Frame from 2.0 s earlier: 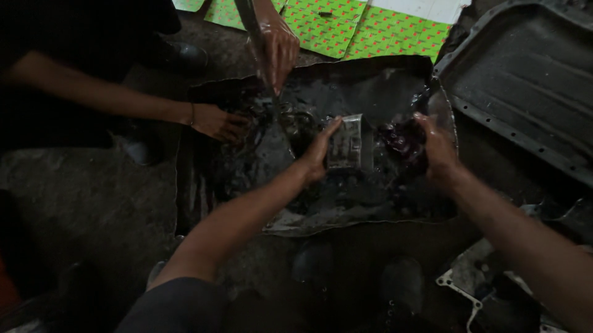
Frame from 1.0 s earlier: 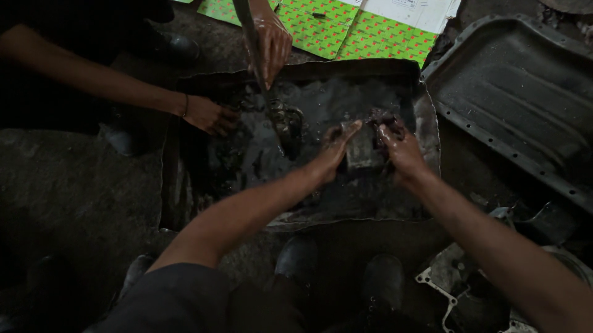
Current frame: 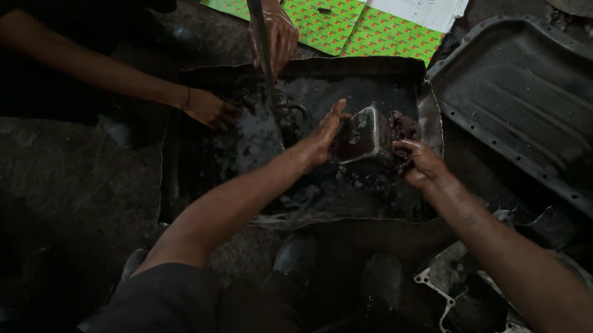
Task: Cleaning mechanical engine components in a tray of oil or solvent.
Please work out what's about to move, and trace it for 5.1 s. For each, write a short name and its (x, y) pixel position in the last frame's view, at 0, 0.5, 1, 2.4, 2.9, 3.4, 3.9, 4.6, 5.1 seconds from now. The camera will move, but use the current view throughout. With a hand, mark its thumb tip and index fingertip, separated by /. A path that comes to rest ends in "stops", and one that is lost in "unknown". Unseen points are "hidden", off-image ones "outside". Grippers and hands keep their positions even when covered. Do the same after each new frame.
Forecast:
small square metal valve cover: (362, 137) (365, 143) (354, 134) (358, 137) (358, 134) (372, 134) (366, 140) (375, 139) (402, 132)
purple cleaning rag: (402, 139) (399, 135) (410, 136) (377, 168) (414, 139) (379, 135) (376, 153) hidden hidden
left hand: (341, 100)/(352, 117) (367, 123)/(346, 123) (332, 112)/(349, 119) (335, 106)/(357, 118) (341, 108)/(356, 117) (361, 111)/(376, 123) (357, 113)/(372, 125) (377, 120)/(383, 121) (415, 124)/(404, 99)
right hand: (393, 142)/(390, 139) (386, 137)/(382, 132) (421, 121)/(409, 121) (372, 169)/(370, 156) (428, 126)/(426, 129) (368, 148)/(370, 118) (377, 174)/(363, 153) (375, 160)/(367, 145) (385, 140)/(385, 125)

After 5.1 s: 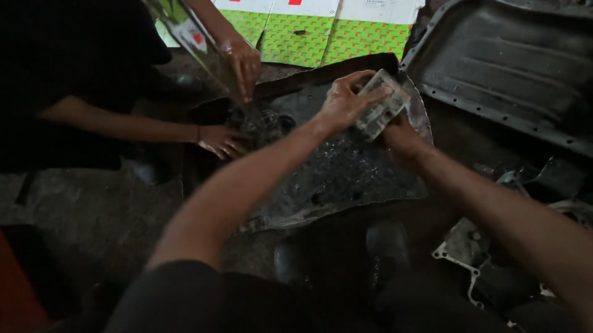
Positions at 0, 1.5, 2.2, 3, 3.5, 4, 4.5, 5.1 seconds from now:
small square metal valve cover: (380, 104) (341, 128) (337, 130) (359, 127) (355, 134) (355, 130) (357, 128) (353, 133)
purple cleaning rag: hidden (375, 134) (381, 135) (392, 133) (393, 130) (394, 132) (391, 133) hidden
left hand: (389, 93)/(377, 75) (308, 111)/(329, 109) (304, 114)/(322, 113) (330, 120)/(344, 115) (331, 119)/(344, 119) (329, 116)/(346, 115) (349, 143)/(335, 114) (346, 134)/(349, 124)
right hand: (370, 116)/(368, 104) (362, 149)/(362, 125) (387, 117)/(388, 115) (349, 139)/(343, 120) (355, 143)/(353, 134) (351, 147)/(342, 134) (356, 151)/(347, 125) (352, 136)/(350, 127)

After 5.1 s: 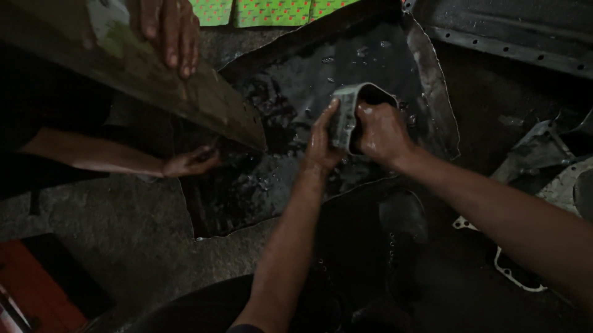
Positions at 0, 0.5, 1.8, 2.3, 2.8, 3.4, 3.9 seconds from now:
small square metal valve cover: (358, 116) (363, 109) (355, 125) (350, 119) (342, 137) (353, 121) (331, 113)
left hand: (349, 119)/(351, 106) (338, 102)/(352, 101) (339, 115)/(349, 110) (341, 133)/(347, 106) (324, 156)/(329, 115) (337, 108)/(344, 103) (296, 103)/(317, 97)
right hand: (354, 125)/(350, 114) (354, 135)/(356, 114) (376, 146)/(379, 139) unknown

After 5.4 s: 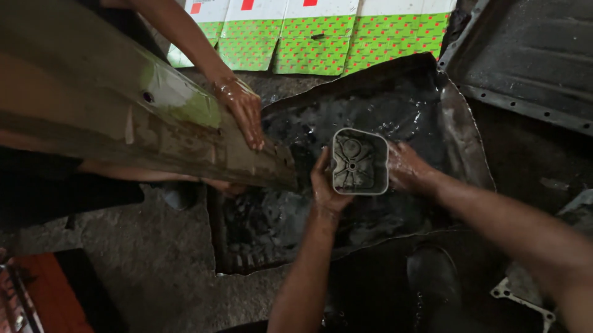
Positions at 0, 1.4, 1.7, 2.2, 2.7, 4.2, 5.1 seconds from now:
small square metal valve cover: (359, 162) (372, 161) (378, 160) (385, 161) (375, 154) (357, 161) (368, 169)
purple cleaning rag: (395, 166) (375, 182) (381, 174) (390, 173) (398, 173) (397, 163) (382, 166)
left hand: (326, 148)/(347, 142) (345, 147)/(364, 144) (352, 148)/(374, 145) (375, 147)/(374, 136) (377, 147)/(360, 123) (346, 150)/(345, 148) (371, 166)/(356, 160)
right hand: (380, 178)/(370, 158) (387, 187)/(366, 175) (390, 175)/(373, 154) (388, 173)/(386, 166) (392, 178)/(384, 169) (401, 168)/(400, 156) (383, 173)/(373, 150)

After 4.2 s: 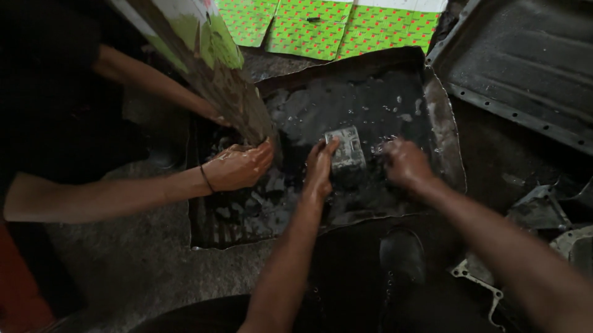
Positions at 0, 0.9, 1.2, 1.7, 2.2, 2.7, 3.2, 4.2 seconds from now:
small square metal valve cover: (345, 151) (354, 160) (364, 156) (369, 158) (361, 161) (369, 157) (368, 156) (364, 155)
purple cleaning rag: (383, 157) (367, 157) (381, 150) (389, 154) (364, 153) (379, 168) (374, 169) (394, 139)
left hand: (335, 139)/(334, 138) (358, 158)/(343, 150) (355, 154)/(349, 147) (371, 171)/(348, 141) (375, 185)/(348, 142) stops
right hand: (386, 163)/(386, 151) (370, 165)/(363, 141) (386, 153)/(380, 134) (391, 153)/(394, 139) (369, 169)/(365, 141) (382, 179)/(385, 156) (377, 161)/(374, 154) (366, 170)/(363, 159)

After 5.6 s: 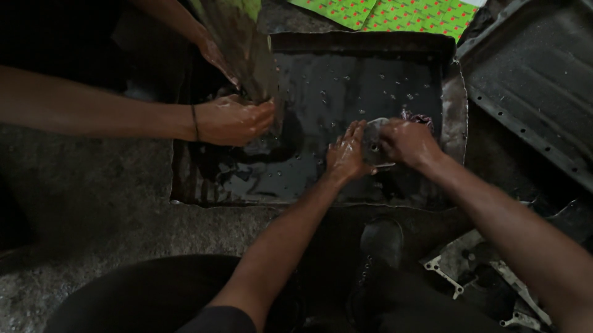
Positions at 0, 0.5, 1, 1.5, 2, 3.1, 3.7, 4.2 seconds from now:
small square metal valve cover: (378, 142) (376, 141) (380, 147) (365, 139) (376, 141) (379, 143) (383, 143) (386, 146)
left hand: (373, 173)/(360, 120) (376, 173)/(361, 122) (379, 180)/(363, 128) (357, 152)/(353, 137) (375, 175)/(360, 123) (378, 177)/(363, 125) (379, 178)/(368, 126) (382, 183)/(371, 128)
right hand: (386, 147)/(381, 138) (374, 151)/(377, 145) (379, 154)/(386, 154) (371, 151)/(374, 150) (373, 153)/(378, 149) (376, 152)/(380, 144) (374, 164)/(379, 144) (375, 170)/(383, 143)

